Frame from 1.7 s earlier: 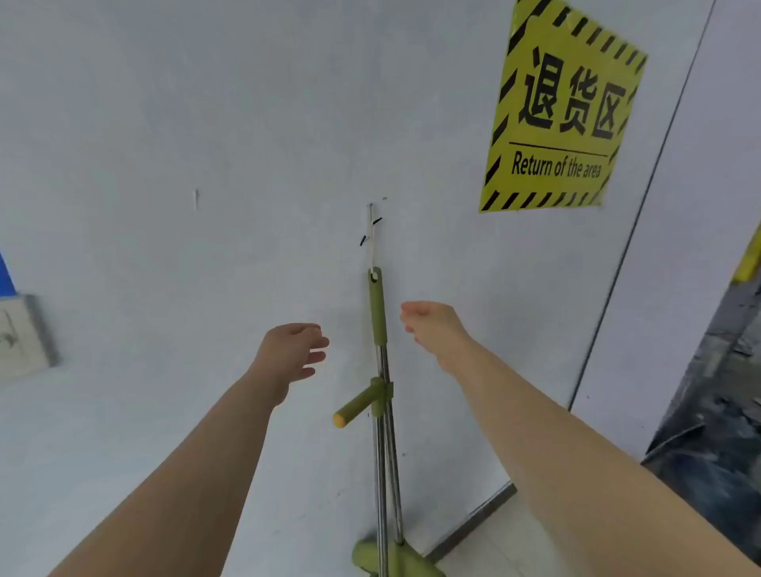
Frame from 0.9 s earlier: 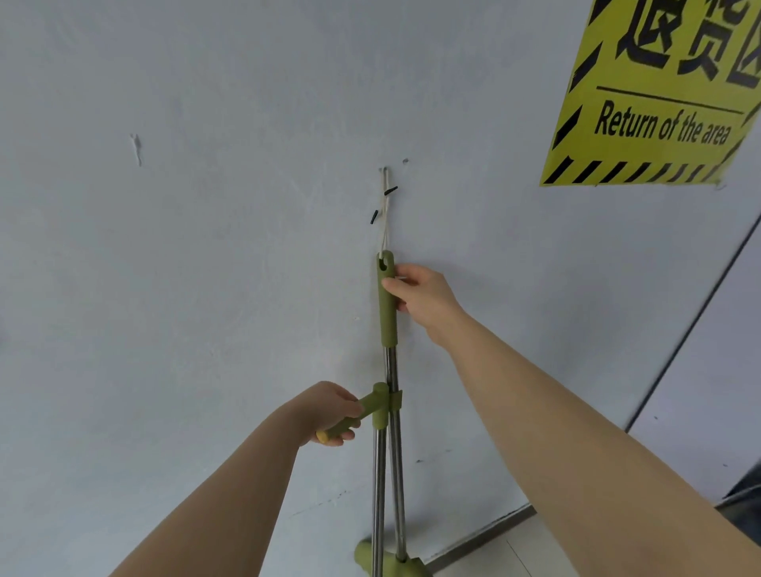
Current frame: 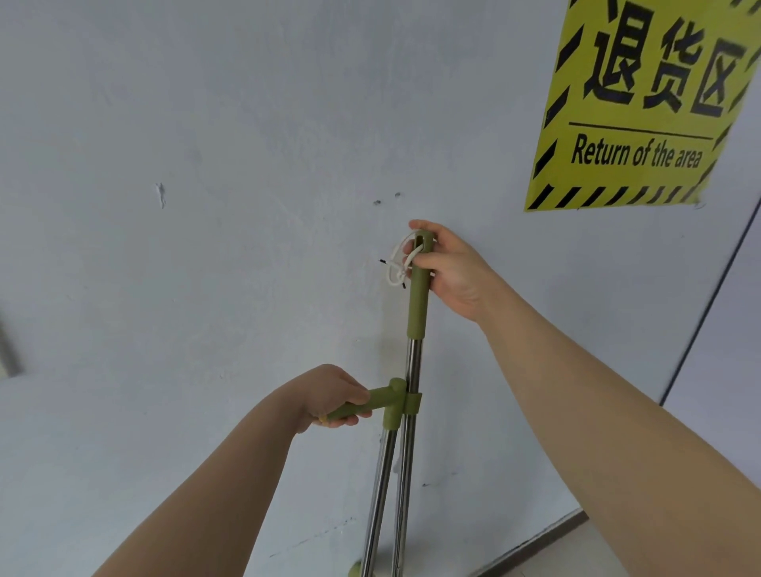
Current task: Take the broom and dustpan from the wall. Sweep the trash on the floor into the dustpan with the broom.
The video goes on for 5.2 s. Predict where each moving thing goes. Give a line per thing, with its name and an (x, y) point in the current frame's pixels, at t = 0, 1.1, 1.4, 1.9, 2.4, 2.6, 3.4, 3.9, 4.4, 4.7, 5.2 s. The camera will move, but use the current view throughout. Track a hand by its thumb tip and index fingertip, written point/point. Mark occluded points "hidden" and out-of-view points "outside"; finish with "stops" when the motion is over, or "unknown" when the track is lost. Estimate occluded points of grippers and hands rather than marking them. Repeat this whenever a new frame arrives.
green broom: (409, 434) outside outside outside hidden hidden hidden hidden hidden hidden hidden
green long-handled dustpan: (378, 500) outside outside outside hidden hidden hidden hidden hidden hidden hidden
left hand: (364, 396)/(368, 404) (407, 566)/outside outside outside unknown
right hand: (415, 267)/(406, 230) (457, 498)/(456, 516) outside unknown

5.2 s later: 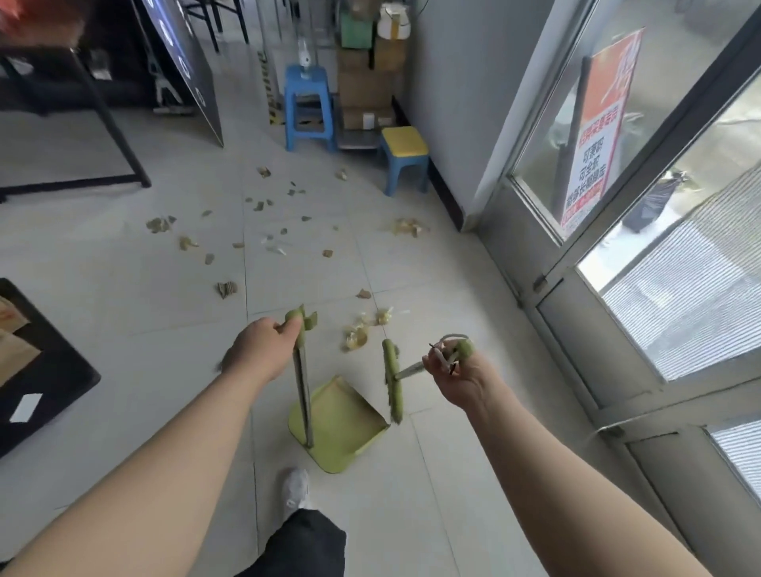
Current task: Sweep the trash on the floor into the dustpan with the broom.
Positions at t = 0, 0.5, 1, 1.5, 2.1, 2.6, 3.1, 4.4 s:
green broom: (407, 372) (361, 299) (357, 252) (342, 230) (359, 248) (326, 233) (380, 254) (514, 286)
green long-handled dustpan: (333, 420) (284, 308) (295, 264) (292, 253) (284, 239) (267, 239) (300, 242) (423, 274)
crumpled yellowish tape wad: (356, 338) (356, 338) (356, 338) (318, 219) (305, 212) (305, 214) hidden hidden
left hand: (296, 313)/(282, 348) (285, 249)/(271, 273) (287, 218)/(274, 237) (281, 205)/(269, 225) (285, 201)/(268, 222) (274, 199)/(256, 219) (311, 202)/(292, 222) (425, 230)/(407, 248)
right hand: (439, 355)/(442, 347) (390, 296)/(393, 280) (362, 246)/(362, 237) (369, 242)/(369, 232) (362, 262)/(363, 248) (335, 243)/(332, 237) (389, 267)/(390, 265) (523, 305)/(528, 294)

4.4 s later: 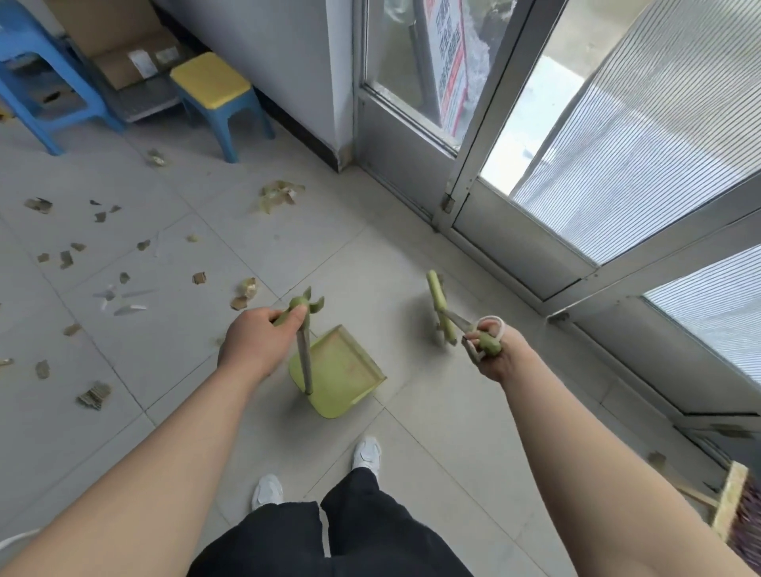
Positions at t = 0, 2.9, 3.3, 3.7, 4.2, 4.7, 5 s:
green broom: (454, 319) (48, 323) (110, 255) (70, 264) (15, 278) outside outside
green long-handled dustpan: (332, 369) outside outside (31, 369) (46, 418) (4, 567) outside
crumpled yellowish tape wad: hidden (184, 340) (158, 339) stops
left hand: (301, 302)/(289, 339) outside outside outside outside outside outside
right hand: (475, 339)/(478, 330) (75, 306)/(64, 291) (142, 251)/(129, 244) unknown

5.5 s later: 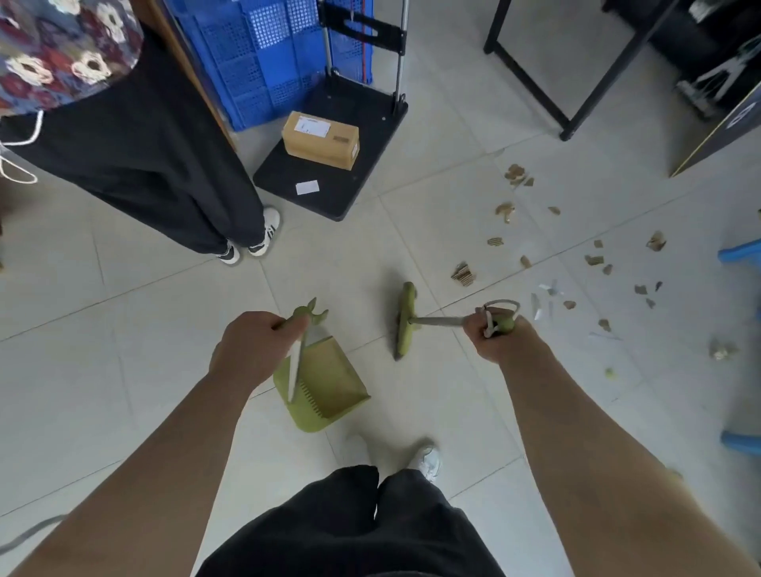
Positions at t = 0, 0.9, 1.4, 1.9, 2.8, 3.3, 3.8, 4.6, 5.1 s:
green broom: (428, 321) (500, 258) (612, 268) (586, 297) (700, 359) (655, 443) (690, 429) outside outside
green long-handled dustpan: (317, 381) (454, 313) (526, 314) (540, 336) (580, 361) (566, 380) (599, 406) outside outside
corrugated cardboard scrap: (463, 274) (463, 274) (613, 257) (528, 292) stops
left hand: (304, 313)/(278, 349) (437, 259)/(405, 293) (522, 252)/(480, 284) (533, 262)/(491, 290) (589, 292)/(551, 309) (583, 314)/(532, 326) (627, 354)/(567, 358) outside outside
right hand: (481, 315)/(480, 310) (537, 265)/(536, 260) (652, 272)/(658, 265) (629, 302)/(632, 300) outside (695, 451)/(716, 451) (760, 467)/outside outside outside

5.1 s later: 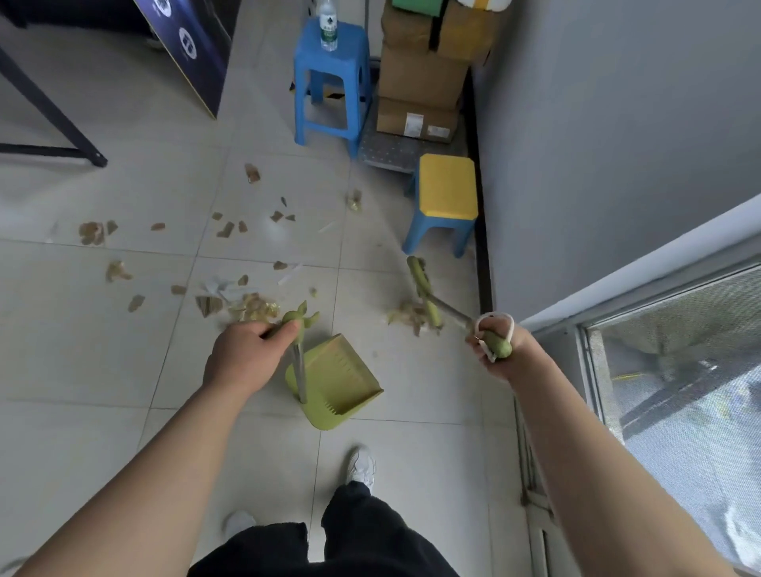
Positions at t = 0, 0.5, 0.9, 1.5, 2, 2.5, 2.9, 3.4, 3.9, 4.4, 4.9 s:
green broom: (442, 306) (426, 301) (355, 278) (327, 259) (230, 218) (350, 172) (326, 142) (326, 98) (335, 108) (280, 102) (267, 102)
green long-handled dustpan: (331, 379) (334, 350) (294, 335) (203, 273) (140, 230) (221, 180) (265, 155) (269, 133) (269, 123) (240, 126) (182, 125)
large crumpled brown tape strip: (411, 316) (402, 307) (321, 295) (241, 235) hidden hidden hidden hidden hidden hidden hidden
small crumpled tape ball: (353, 201) (353, 201) (353, 201) (353, 201) (353, 201) (353, 201) (353, 201) (353, 201) (318, 75) (258, 87) (196, 99)
left hand: (297, 317)/(282, 348) (293, 302)/(285, 331) (254, 286)/(243, 319) (157, 219)/(156, 248) (88, 165)/(94, 209) (171, 128)/(172, 164) (203, 107)/(205, 144) (228, 88)/(229, 121) (219, 89)/(219, 127) (179, 84)/(181, 127) (122, 93)/(125, 138)
right hand: (477, 335)/(483, 330) (423, 313)/(424, 304) (383, 283)/(385, 277) (333, 259)/(333, 252) (265, 221)/(260, 215) (364, 171)/(361, 164) (325, 158)/(324, 146) (353, 108)/(351, 101) (344, 118)/(342, 110) (323, 93)/(316, 90) (281, 112)/(276, 99)

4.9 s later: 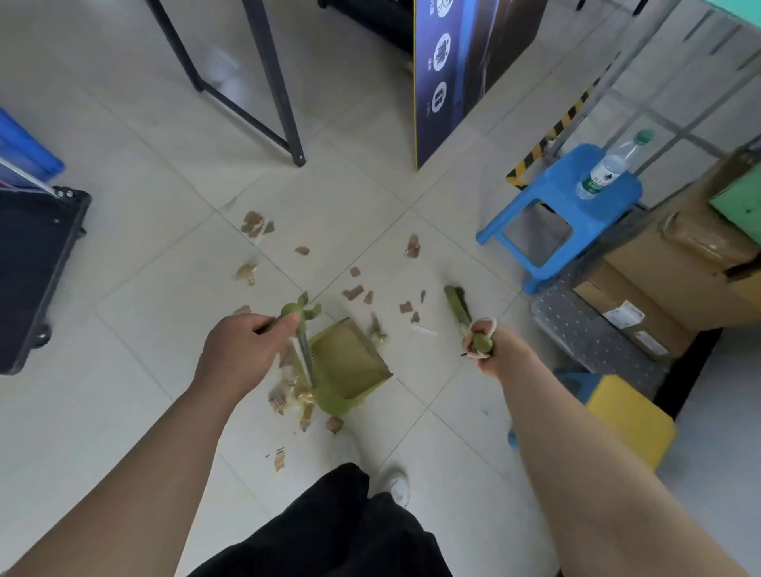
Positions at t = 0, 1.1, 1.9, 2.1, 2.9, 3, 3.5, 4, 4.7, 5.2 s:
green broom: (465, 321) (474, 201) (393, 237) (386, 229) (320, 246) (316, 225) (297, 164) (269, 124) (243, 143) (290, 220)
green long-handled dustpan: (339, 364) (374, 265) (381, 287) (364, 296) (276, 319) (267, 311) (260, 230) (281, 182) (277, 190) (314, 253)
torn brown cardboard scrap: (253, 224) (253, 224) (253, 224) (253, 224) (253, 224) (253, 224) (253, 224) (253, 224) (227, 161) (286, 246)
small tan crumpled scrap: (246, 272) (246, 272) (246, 272) (246, 272) (246, 272) (246, 272) (246, 272) (246, 272) (224, 170) (269, 259)
left hand: (295, 310)/(271, 343) (307, 229)/(311, 261) (297, 276)/(314, 312) (284, 285)/(298, 320) (190, 298)/(209, 343) (184, 292)/(203, 338) (188, 233)/(215, 261) (205, 188)/(231, 214) (220, 221)/(252, 232) (253, 303)/(283, 306)
right hand: (473, 339)/(478, 331) (492, 204)/(498, 195) (420, 217)/(423, 204) (424, 195)/(425, 187) (352, 220)/(351, 210) (352, 205)/(351, 195) (319, 162)/(315, 156) (291, 99)/(290, 92) (268, 141)/(259, 138) (307, 200)/(303, 198)

